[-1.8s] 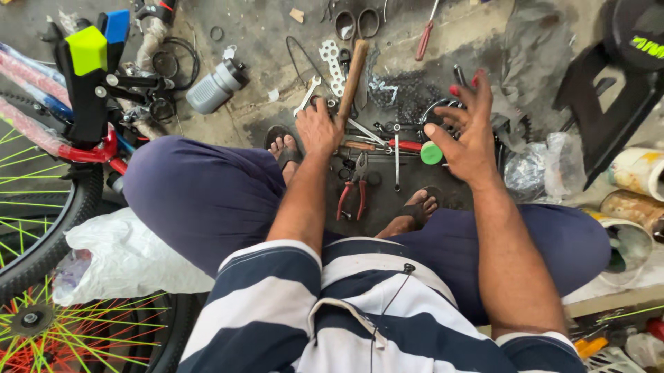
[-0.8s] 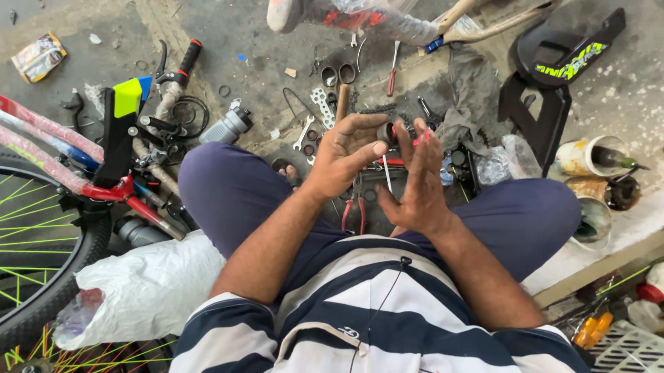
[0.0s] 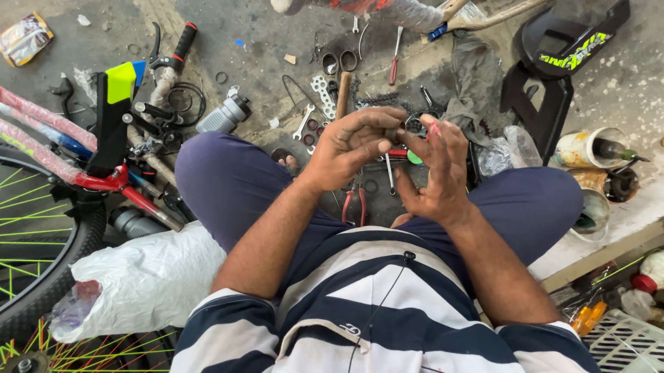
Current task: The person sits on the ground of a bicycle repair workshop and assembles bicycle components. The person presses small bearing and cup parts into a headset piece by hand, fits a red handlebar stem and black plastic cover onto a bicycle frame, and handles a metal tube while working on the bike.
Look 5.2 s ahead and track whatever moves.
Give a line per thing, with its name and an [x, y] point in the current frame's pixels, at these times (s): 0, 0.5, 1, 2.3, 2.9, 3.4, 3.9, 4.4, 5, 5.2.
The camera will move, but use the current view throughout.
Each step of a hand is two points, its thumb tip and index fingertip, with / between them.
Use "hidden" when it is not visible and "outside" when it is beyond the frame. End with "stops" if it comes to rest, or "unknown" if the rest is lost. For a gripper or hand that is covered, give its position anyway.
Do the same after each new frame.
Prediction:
small dark metal bearing cup: [395, 132] [390, 127] [389, 131] [402, 142] [397, 137] [399, 136] [395, 140] [398, 150] [406, 144] [402, 144]
left hand: [386, 147]/[395, 121] [383, 147]/[379, 117] [381, 150]/[377, 122] [388, 154]/[394, 134] [392, 156]/[390, 126] [395, 157]/[391, 126] [389, 156]/[391, 130] [391, 163]/[400, 138] [392, 157]/[398, 134] [391, 155]/[396, 134]
right hand: [395, 165]/[433, 129] [388, 186]/[423, 141] [382, 179]/[397, 128] [409, 180]/[437, 136] [399, 198]/[444, 129] [387, 201]/[411, 122] [409, 180]/[405, 147] [422, 167]/[404, 147] [408, 173]/[409, 144] [405, 171]/[403, 142]

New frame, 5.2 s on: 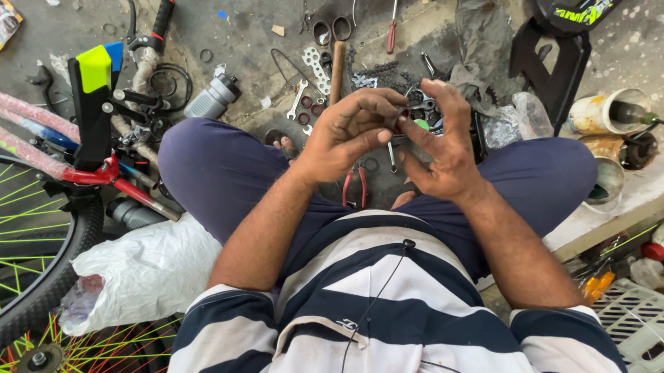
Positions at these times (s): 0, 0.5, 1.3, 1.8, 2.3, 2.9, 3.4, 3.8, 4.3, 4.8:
small dark metal bearing cup: [396, 123] [391, 113] [400, 123] [407, 127] [403, 130] [399, 132] [404, 133] [413, 131] [402, 133] [396, 115]
left hand: [385, 137]/[390, 113] [383, 132]/[390, 95] [391, 141]/[391, 105] [385, 144]/[389, 96] [386, 133]/[380, 109] [385, 134]/[371, 115] [365, 111]/[354, 93] [353, 95]/[347, 75] [381, 118]/[404, 113] [387, 119]/[394, 96]
right hand: [402, 151]/[398, 120] [410, 173]/[414, 116] [406, 155]/[479, 105] [402, 143]/[463, 98] [398, 147]/[460, 99] [394, 148]/[454, 96] [399, 146]/[454, 114] [412, 143]/[473, 111] [403, 147]/[462, 107] [383, 174]/[426, 121]

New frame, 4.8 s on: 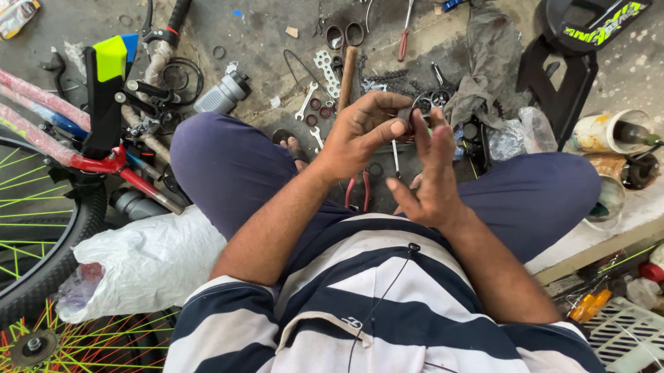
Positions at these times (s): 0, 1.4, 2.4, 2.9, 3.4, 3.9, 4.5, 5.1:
small dark metal bearing cup: [409, 121] [402, 111] [359, 17] [353, 51] [358, 61] [359, 59] [378, 52] [393, 47]
small cream jar of red grease: hidden [429, 137] [392, 90] [373, 95] [380, 110] [381, 108] [393, 115] [433, 120]
green jar lid: [431, 137] [431, 137] [404, 82] [417, 109] [422, 115] [391, 157] [404, 118] [430, 118]
left hand: [400, 125]/[407, 102] [390, 125]/[394, 91] [364, 30]/[358, 18] [341, 49]/[360, 47] [357, 67]/[364, 50] [356, 67]/[360, 44] [373, 76]/[367, 54] [387, 50]/[388, 34]
right hand: [392, 178]/[440, 128] [437, 136]/[469, 91] [391, 95]/[416, 52] [399, 129]/[427, 82] [417, 126]/[385, 102] [388, 173]/[384, 109] [383, 133]/[445, 69] [424, 99]/[450, 42]

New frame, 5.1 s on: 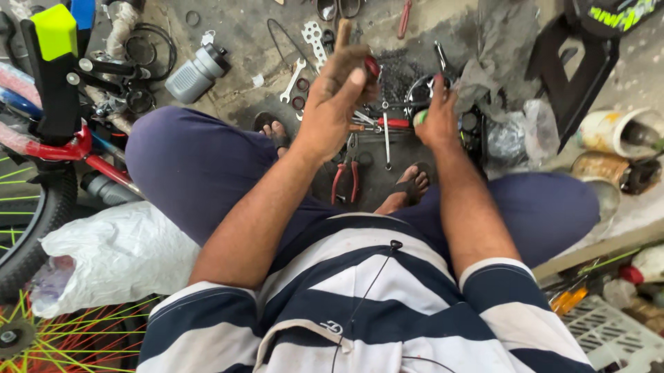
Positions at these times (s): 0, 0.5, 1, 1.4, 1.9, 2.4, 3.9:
small dark metal bearing cup: [368, 68] [388, 86] [364, 143] [365, 147] [364, 151] [366, 155] [354, 159]
left hand: [359, 75]/[364, 50] [375, 92]/[394, 64] [357, 138]/[384, 118] [355, 141]/[384, 120] [352, 143]/[382, 126] [360, 164]/[381, 126] [344, 148]/[366, 125]
right hand: [410, 108]/[442, 49] [424, 100]/[435, 77] [395, 160]/[391, 144] [383, 167]/[381, 144] [379, 188]/[409, 160] [381, 198]/[423, 136] [387, 229]/[454, 153]

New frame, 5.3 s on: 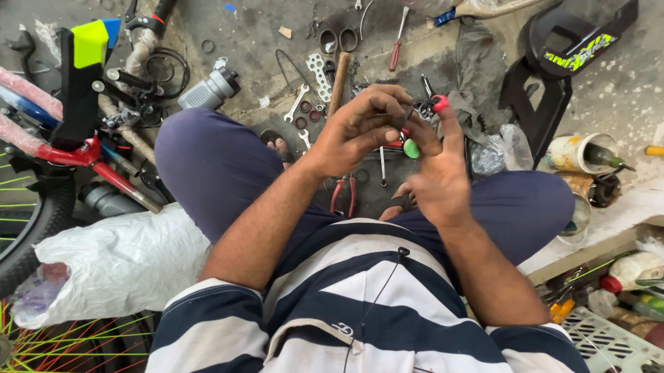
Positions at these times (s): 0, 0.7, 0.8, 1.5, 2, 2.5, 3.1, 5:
small dark metal bearing cup: [400, 122] [375, 62] [347, 58] [334, 64] [337, 79] hidden hidden hidden
red bicycle fork with black and neon mudguard: [79, 155] [79, 155] [79, 155] [79, 155] [79, 155] [79, 155] [79, 155] outside
left hand: [394, 137]/[398, 116] [383, 78]/[373, 47] [359, 64]/[346, 43] [337, 59]/[324, 51] [380, 120]/[372, 114] [407, 124]/[404, 118] [128, 149]/[110, 153] unknown
right hand: [421, 180]/[441, 107] [451, 101]/[486, 53] [446, 91]/[492, 39] [455, 62]/[498, 24] [462, 75]/[516, 27] [458, 86]/[496, 47] [417, 122]/[460, 71] [512, 161]/[604, 139]

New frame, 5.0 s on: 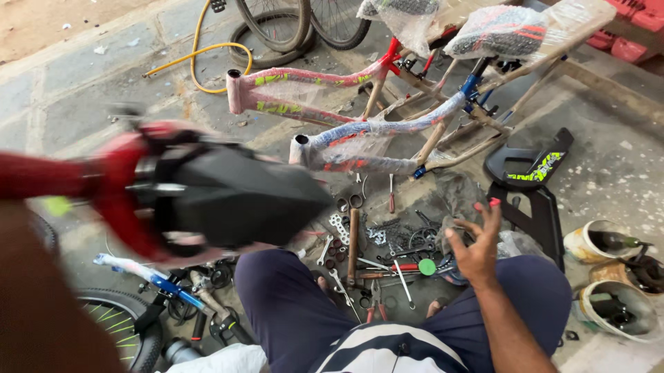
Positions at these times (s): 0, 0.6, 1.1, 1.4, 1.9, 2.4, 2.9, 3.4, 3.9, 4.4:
red bicycle fork with black and neon mudguard: [130, 186] [421, 225] [388, 252] [378, 248] [363, 243] [378, 246] [380, 240] [363, 245] [354, 245] [352, 246]
left hand: outside [439, 145]/[445, 151] [343, 195]/[361, 195] [328, 187]/[350, 186] [314, 181]/[336, 181] [346, 181]/[352, 183] [349, 178]/[356, 183] [330, 192]/[350, 185] [325, 190]/[347, 183] [316, 196]/[339, 186]
right hand: [449, 233]/[494, 203] [554, 286]/[648, 275] [396, 286]/[432, 233] [359, 276]/[385, 219] [345, 271]/[365, 212] [347, 277]/[373, 223] [356, 278]/[381, 226] [381, 266]/[407, 215] [383, 252]/[400, 204] [382, 251]/[391, 201]

